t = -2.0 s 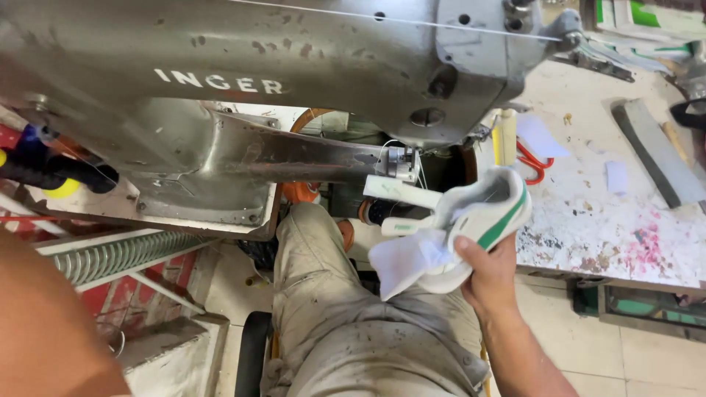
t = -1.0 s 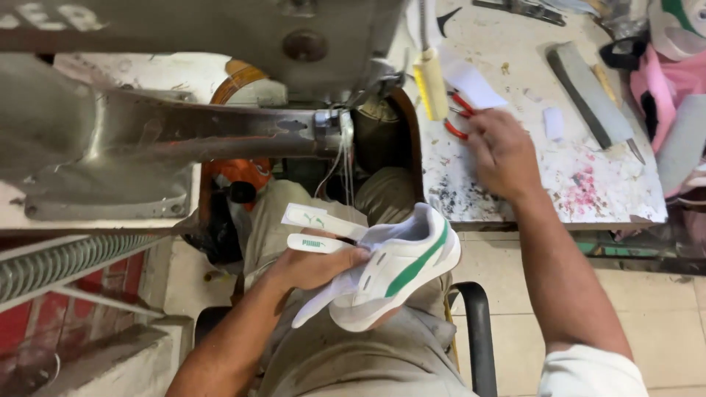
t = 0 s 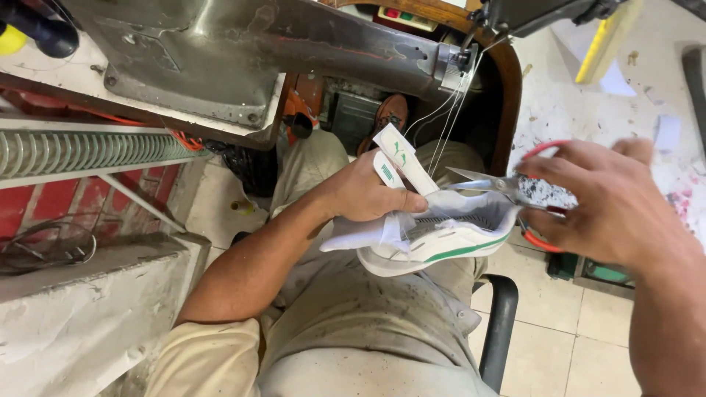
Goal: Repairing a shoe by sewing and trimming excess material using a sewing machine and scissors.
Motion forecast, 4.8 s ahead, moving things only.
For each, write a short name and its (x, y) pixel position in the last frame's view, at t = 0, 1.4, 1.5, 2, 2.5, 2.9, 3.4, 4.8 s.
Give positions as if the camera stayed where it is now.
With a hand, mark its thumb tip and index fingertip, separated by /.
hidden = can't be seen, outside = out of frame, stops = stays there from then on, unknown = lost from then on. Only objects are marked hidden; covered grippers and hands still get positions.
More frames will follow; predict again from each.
white sneaker with green stripe: (436, 237) (427, 240) (431, 229) (457, 179) (457, 159) (494, 143) (695, 183) (632, 157)
red-handled scissors: (527, 193) (494, 174) (524, 171) (525, 201) (520, 188) (589, 183) outside (703, 228)
left hand: (423, 203)/(426, 195) (413, 224)/(421, 203) (422, 217)/(422, 204) (434, 179)/(425, 202) (444, 171)/(422, 179) (466, 171)/(452, 187) (651, 200)/(615, 221) (597, 166)/(593, 167)
right hand: (526, 220)/(525, 174) (522, 177)/(507, 167) (534, 190)/(534, 166) (509, 248)/(512, 202) (496, 235)/(518, 218) (503, 235)/(518, 209) (635, 260)/(666, 246) (627, 242)/(659, 227)

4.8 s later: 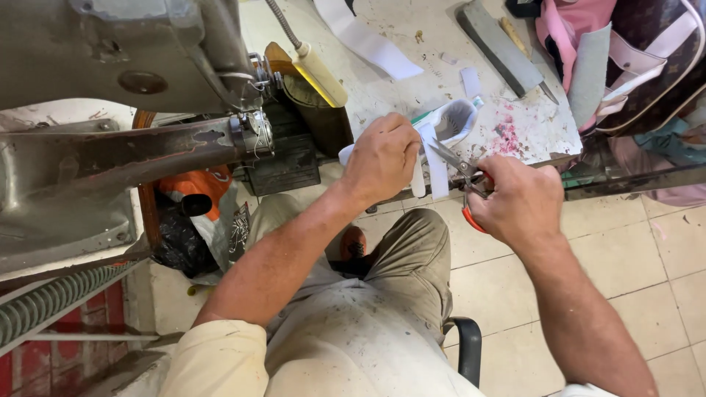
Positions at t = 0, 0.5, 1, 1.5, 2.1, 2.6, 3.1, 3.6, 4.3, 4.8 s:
white sneaker with green stripe: (432, 128) (424, 126) (423, 125) (424, 123) (422, 124) (421, 124) (427, 119) (434, 151) (454, 159) (449, 160)
red-handled scissors: (469, 174) (459, 168) (472, 162) (477, 150) (475, 144) (475, 149) (467, 147) (472, 183) (492, 203) (499, 196)
left hand: (414, 144)/(412, 147) (412, 145)/(412, 156) (425, 160)/(407, 159) (435, 163)/(410, 112) (436, 161)/(407, 103) (434, 160)/(403, 102) (430, 157)/(422, 121) (429, 191)/(432, 163) (443, 190)/(426, 165) (443, 195)/(423, 172)
right hand: (469, 188)/(482, 167) (485, 172)/(485, 177) (485, 171)/(492, 162) (509, 139)/(495, 144) (520, 128)/(503, 146) (476, 164)/(480, 148) (437, 149)/(460, 131) (447, 171)/(464, 167) (474, 208)/(497, 197) (505, 199)/(516, 192)

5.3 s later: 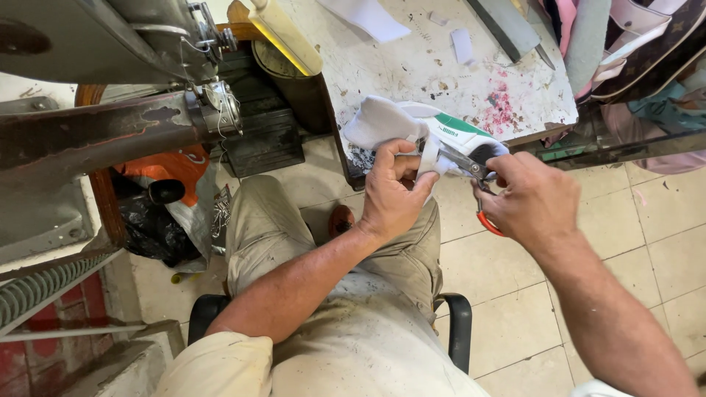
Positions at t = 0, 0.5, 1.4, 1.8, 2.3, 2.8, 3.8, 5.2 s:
white sneaker with green stripe: (439, 135) (439, 133) (445, 134) (443, 133) (442, 133) (443, 132) (456, 129) (454, 137)
red-handled scissors: (478, 173) (494, 173) (493, 184) (494, 178) (494, 176) (522, 174) (492, 143) (483, 158)
left hand: (435, 177)/(413, 153) (434, 174)/(411, 149) (440, 172)/(419, 146) (435, 171)/(413, 146) (434, 171)/(412, 146) (433, 169)/(413, 141) (444, 149)/(465, 98) (437, 144)/(471, 96)
right hand: (482, 183)/(494, 168) (518, 177)/(514, 170) (483, 196)/(497, 180) (508, 185)/(506, 171) (512, 183)/(512, 177) (493, 167)/(518, 153) (474, 144)/(500, 133) (466, 153)/(490, 148)

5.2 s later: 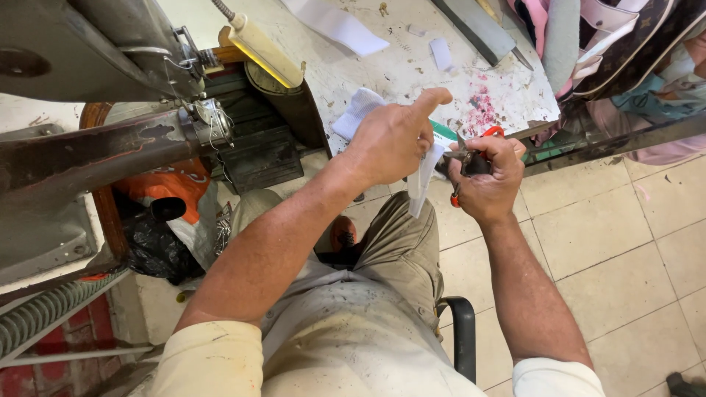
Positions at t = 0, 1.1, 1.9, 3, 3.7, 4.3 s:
white sneaker with green stripe: (436, 138) (437, 139) (438, 138) (426, 124) (429, 125) (419, 126)
red-handled scissors: (466, 157) (489, 166) (481, 172) (484, 151) (482, 145) (482, 133)
left hand: (420, 145)/(446, 98) (417, 143)/(421, 147) (400, 146)/(420, 145) (394, 143)/(400, 141) (421, 136)/(424, 126) (426, 80)/(420, 90)
right hand: (450, 153)/(470, 147) (458, 161)/(484, 149) (499, 167)/(496, 162) (451, 153)/(470, 145) (443, 157)/(463, 144) (453, 133)/(477, 117)

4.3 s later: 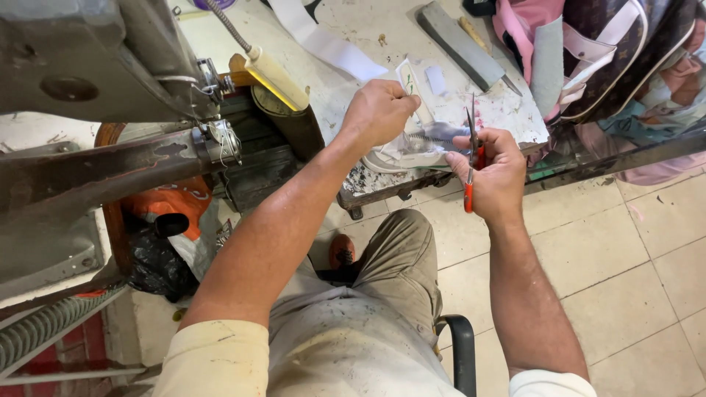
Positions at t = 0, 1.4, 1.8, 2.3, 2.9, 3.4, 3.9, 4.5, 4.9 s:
white sneaker with green stripe: (414, 146) (420, 204) (392, 250) (395, 263) (400, 265) (408, 265) (411, 262) (408, 264) (405, 268)
red-handled scissors: (473, 152) (494, 227) (429, 266) (432, 271) (437, 272) (443, 269) (445, 271) (450, 270) (458, 275)
left hand: (420, 103)/(414, 112) (424, 161)/(427, 145) (411, 213)/(408, 202) (415, 225)/(412, 216) (422, 229)/(417, 220) (428, 235)/(425, 227) (433, 240)/(429, 235) (427, 241)/(432, 239) (424, 244)/(436, 242)
right hand: (446, 152)/(468, 137) (465, 231)/(482, 202) (413, 267)/(419, 261) (415, 270)/(419, 261) (423, 271)/(425, 264) (427, 271)/(432, 266) (428, 271)/(433, 265) (434, 274)/(439, 264) (442, 284)/(448, 268)

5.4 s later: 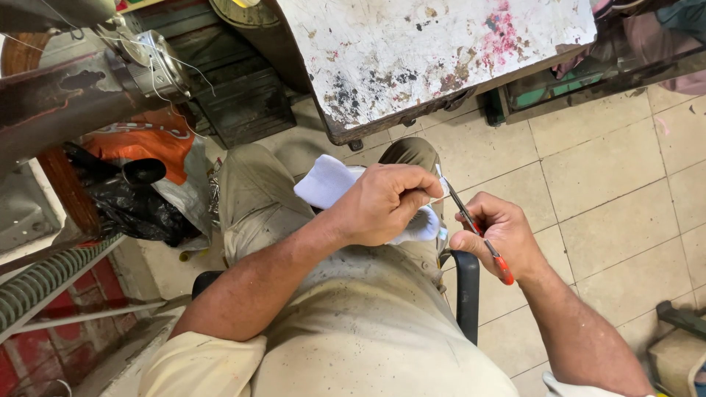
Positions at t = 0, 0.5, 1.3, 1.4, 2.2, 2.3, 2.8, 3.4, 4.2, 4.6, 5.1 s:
white sneaker with green stripe: (404, 223) (400, 226) (396, 242) (404, 232) (361, 4) (369, 13) (357, 50) (357, 51) (362, 48) (366, 56) (369, 68)
red-handled scissors: (474, 226) (475, 229) (485, 193) (498, 174) (494, 87) (479, 101) (453, 178) (432, 182) (435, 191) (430, 191) (418, 190)
left hand: (429, 192)/(440, 192) (423, 197)/(424, 180) (439, 214)/(446, 172) (446, 216)/(439, 146) (376, 98)/(373, 99) (391, 109)/(393, 106) (417, 129)/(407, 113) (413, 142)/(401, 119) (409, 150)/(396, 126) (401, 158)/(388, 134) (391, 165)/(386, 148)
right hand: (452, 240)/(461, 220) (453, 248)/(460, 227) (447, 208)/(461, 183) (454, 195)/(469, 164) (448, 87)/(477, 70) (439, 101)/(465, 88) (432, 174)/(433, 167) (416, 176)/(411, 180) (415, 188)/(421, 195) (408, 191)/(416, 198) (397, 192)/(405, 198)

